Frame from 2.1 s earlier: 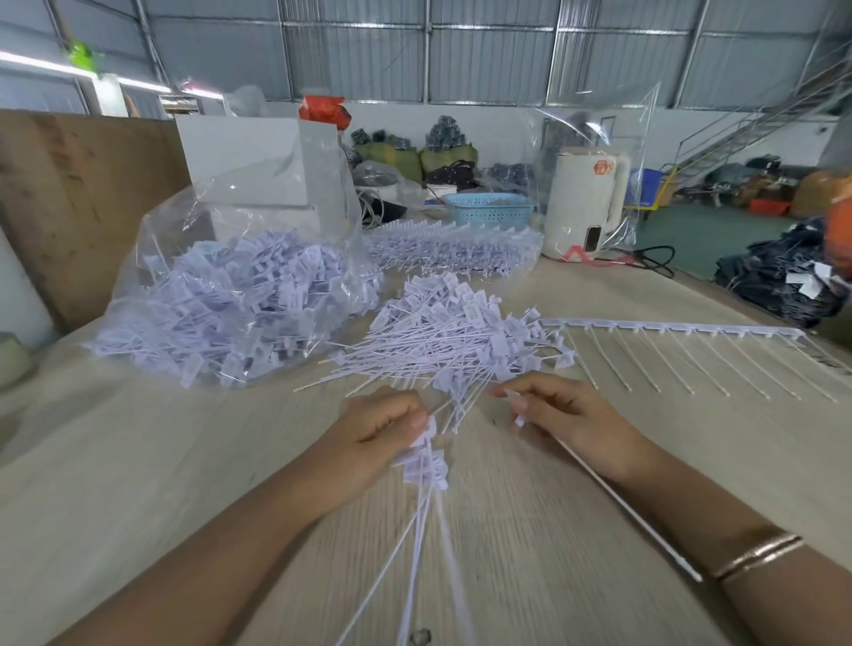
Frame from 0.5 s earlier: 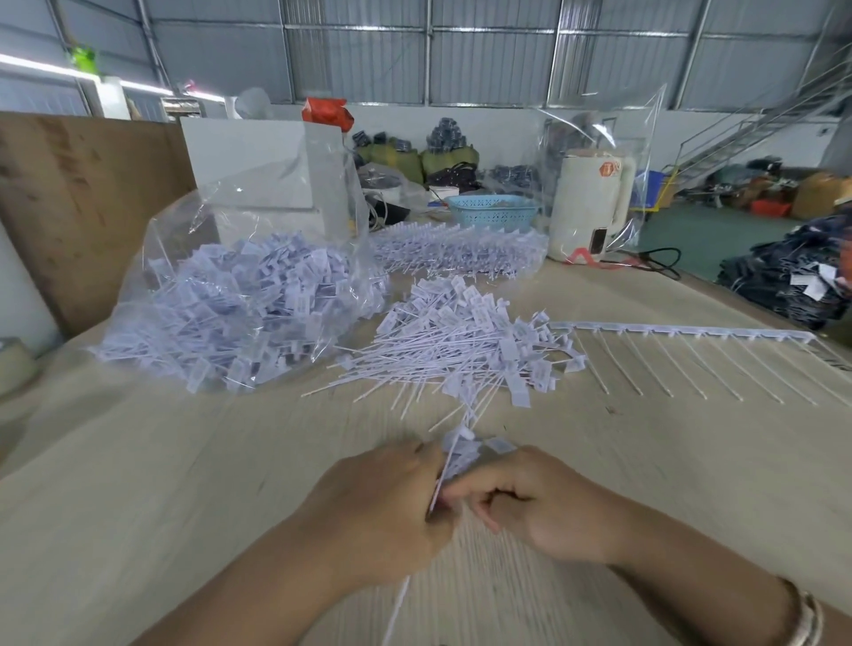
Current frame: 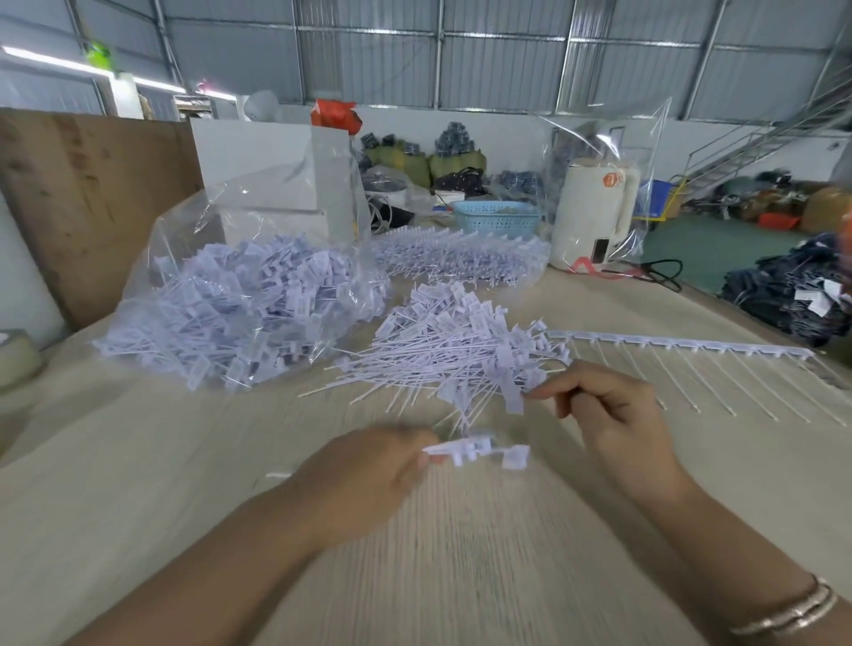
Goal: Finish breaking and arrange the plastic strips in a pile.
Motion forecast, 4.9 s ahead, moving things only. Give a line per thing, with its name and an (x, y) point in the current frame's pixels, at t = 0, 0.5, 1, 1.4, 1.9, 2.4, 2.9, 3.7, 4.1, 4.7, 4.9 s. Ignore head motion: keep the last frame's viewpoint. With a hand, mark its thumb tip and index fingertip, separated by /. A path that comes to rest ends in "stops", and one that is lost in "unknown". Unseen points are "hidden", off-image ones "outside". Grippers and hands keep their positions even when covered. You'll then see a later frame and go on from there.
row of connected white plastic tags: (682, 349) (682, 349) (682, 349) (682, 349) (682, 349) (682, 349) (682, 347) (634, 382) (598, 447) (579, 454) (583, 455)
pile of loose white plastic tags: (450, 344) (450, 344) (450, 344) (450, 344) (466, 335) (452, 324) (452, 339) stops
small bunch of white plastic tags: (453, 450) (449, 322) hidden hidden hidden hidden hidden hidden hidden hidden hidden
left hand: (433, 445)/(443, 451) (435, 339)/(453, 316) (462, 453)/(478, 446) (452, 386)/(465, 378) (444, 378)/(453, 329) (432, 392)/(451, 337) (460, 445)/(483, 417) (487, 398)/(495, 411) (414, 428)/(412, 426) (432, 469)/(421, 466) (435, 459)/(417, 462)
right hand: (572, 400)/(534, 400) (551, 410)/(518, 416) (564, 402)/(528, 406) (571, 384)/(549, 386) (502, 409)/(502, 399) (483, 362)/(469, 343) (572, 346)/(571, 334) (495, 375)/(483, 350) (442, 437)/(438, 402) (439, 461)/(430, 448) (442, 442)/(441, 462)

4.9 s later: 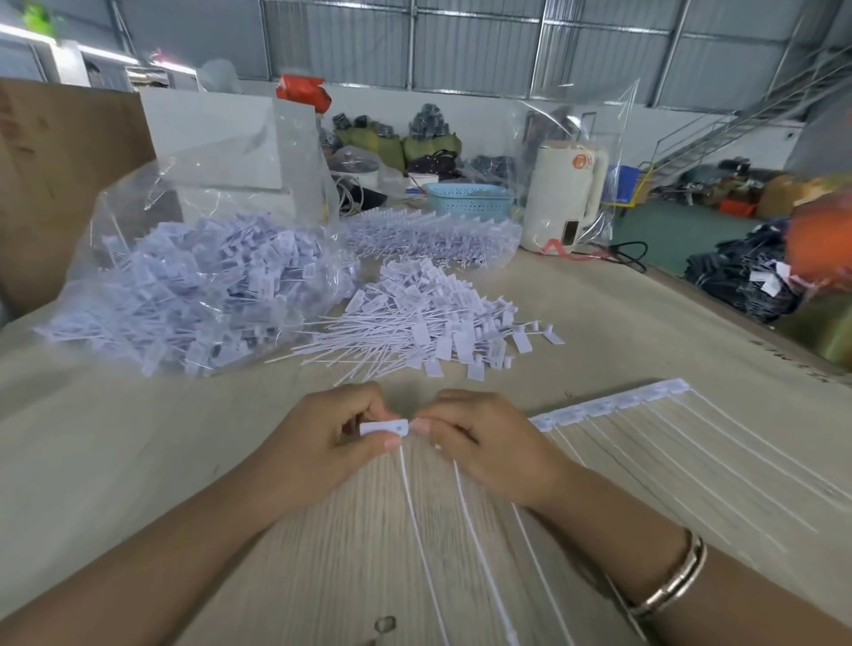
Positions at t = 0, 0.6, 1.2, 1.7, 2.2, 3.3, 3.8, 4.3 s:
single white plastic tag: (403, 459) (361, 518) stops
single white plastic tag: hidden hidden hidden hidden (404, 499) (345, 494) (395, 507) (395, 507)
left hand: (404, 435)/(385, 438) (395, 415)/(395, 408) (404, 411)/(395, 428) (412, 422)/(390, 432) (400, 414)/(401, 426) (405, 431)/(418, 397) (391, 399)/(403, 401) (389, 398)/(415, 401)
right hand: (411, 418)/(411, 437) (403, 442)/(400, 395) (420, 427)/(422, 409) (424, 419)/(409, 413) (432, 403)/(412, 420) (421, 418)/(429, 402) (407, 433)/(410, 381) (426, 433)/(428, 410)

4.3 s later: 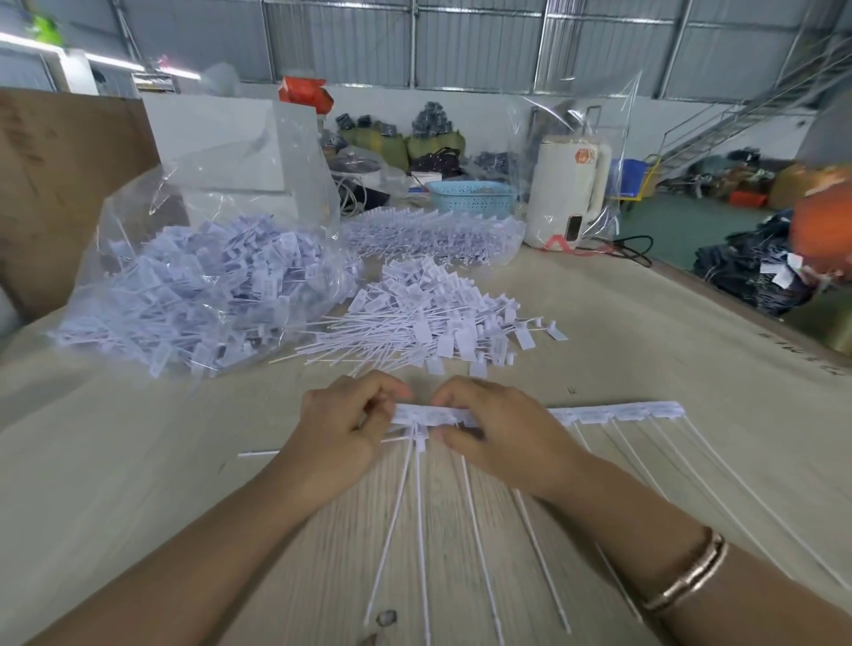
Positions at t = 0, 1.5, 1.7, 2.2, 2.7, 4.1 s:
row of connected white plastic tags: (554, 416) (563, 406) (570, 414) (577, 416) (591, 407) (519, 418)
single white plastic tag: (319, 446) (319, 446) (319, 446) (395, 440) (402, 365) hidden
single white plastic tag: hidden (391, 478) (379, 475) (390, 497) hidden hidden
left hand: (392, 396)/(417, 399) (404, 385)/(411, 394) (390, 386)/(394, 389) (443, 466)/(360, 449) (371, 365)/(379, 371) (422, 421)/(415, 427)
right hand: (429, 431)/(431, 408) (452, 378)/(436, 391) (447, 405)/(439, 401) (449, 395)/(446, 395) (465, 369)/(466, 358) (427, 423)/(426, 418)

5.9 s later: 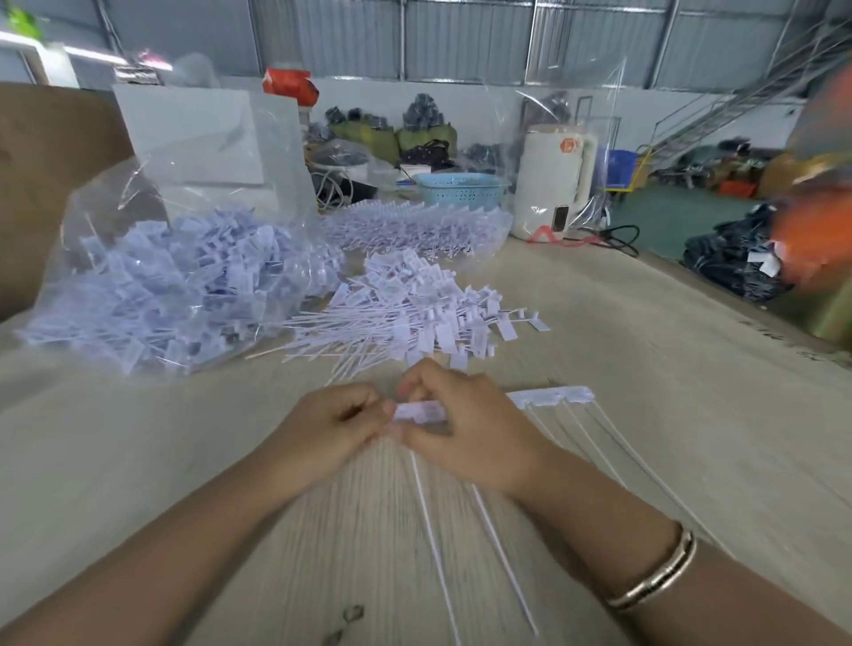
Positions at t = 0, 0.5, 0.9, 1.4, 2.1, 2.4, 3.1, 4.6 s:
row of connected white plastic tags: (499, 404) (485, 409) (497, 400) (515, 403) (475, 408) (455, 406) (485, 408) (438, 415)
single white plastic tag: hidden (409, 483) (415, 462) (380, 330) hidden hidden hidden hidden
left hand: (389, 402)/(368, 434) (401, 401)/(381, 420) (373, 374)/(372, 396) (393, 266)/(380, 269) (408, 397)/(386, 443) (388, 403)/(386, 434) (348, 361)/(347, 387) (382, 395)/(368, 436)
right hand: (388, 426)/(395, 391) (404, 398)/(413, 421) (442, 355)/(431, 371) (407, 403)/(408, 397) (384, 427)/(390, 385) (407, 417)/(409, 405) (440, 364)/(438, 378) (402, 422)/(398, 401)

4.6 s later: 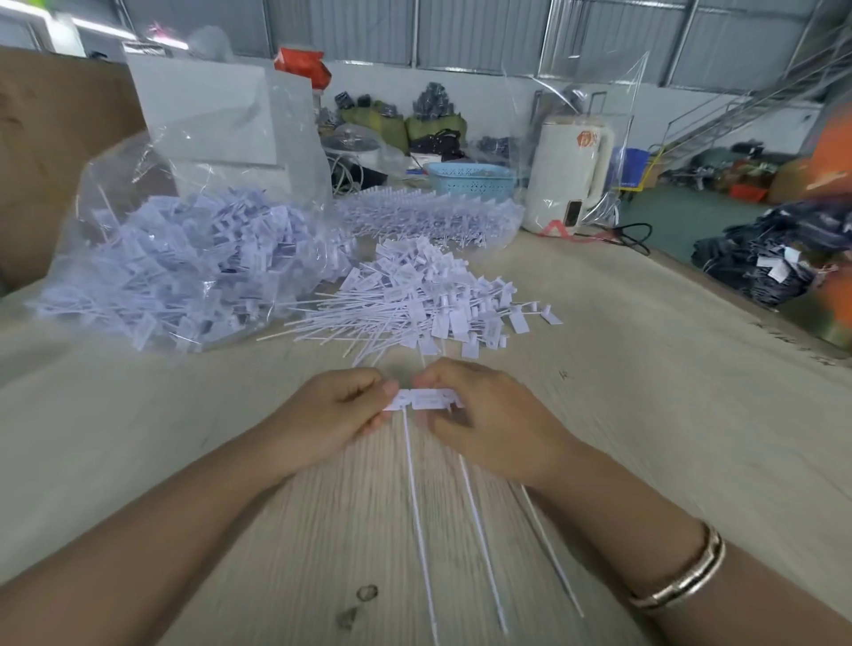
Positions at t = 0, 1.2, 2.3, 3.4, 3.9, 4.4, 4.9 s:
row of connected white plastic tags: (453, 404) (457, 408) (443, 407) (451, 409) (451, 408) (432, 397) (432, 406)
single white plastic tag: hidden hidden hidden (417, 403) (377, 349) hidden hidden
left hand: (397, 381)/(382, 422) (415, 268)/(391, 278) (410, 394)/(402, 430) (403, 306)/(395, 338) (428, 258)/(416, 266) (407, 384)/(393, 415) (412, 381)/(398, 396)
right hand: (416, 409)/(413, 388) (409, 410)/(411, 403) (417, 416)/(420, 400) (409, 420)/(425, 422) (406, 420)/(418, 384) (424, 412)/(424, 393) (428, 385)/(440, 423)

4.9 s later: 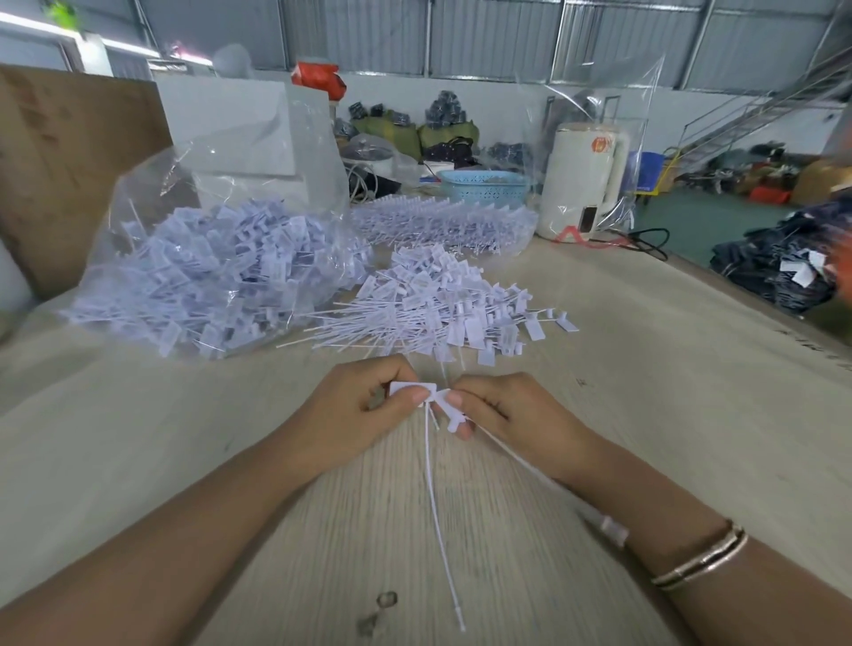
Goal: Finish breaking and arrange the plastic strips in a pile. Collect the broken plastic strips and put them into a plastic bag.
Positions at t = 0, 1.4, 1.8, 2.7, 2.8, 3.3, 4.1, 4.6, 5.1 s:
row of connected white plastic tags: (449, 412) (455, 426) (438, 269) hidden hidden hidden hidden hidden hidden
pile of loose white plastic tags: (435, 304) (435, 304) (435, 304) (413, 267) (412, 267) (415, 249) (414, 259) (408, 268) (396, 272)
left hand: (429, 387)/(415, 402) (374, 351)/(387, 352) (368, 341)/(381, 338) (406, 335)/(397, 366) (406, 332)/(392, 365) (376, 336)/(368, 340) (302, 324)/(308, 289) (344, 343)/(366, 294) (401, 392)/(424, 367)
right hand: (445, 391)/(456, 429) (438, 419)/(444, 404) (431, 257)/(438, 244) (419, 351)/(418, 373) (402, 362)/(400, 375) (410, 377)/(394, 372) (437, 357)/(430, 357) (454, 342)/(459, 366) (472, 326)/(466, 356)

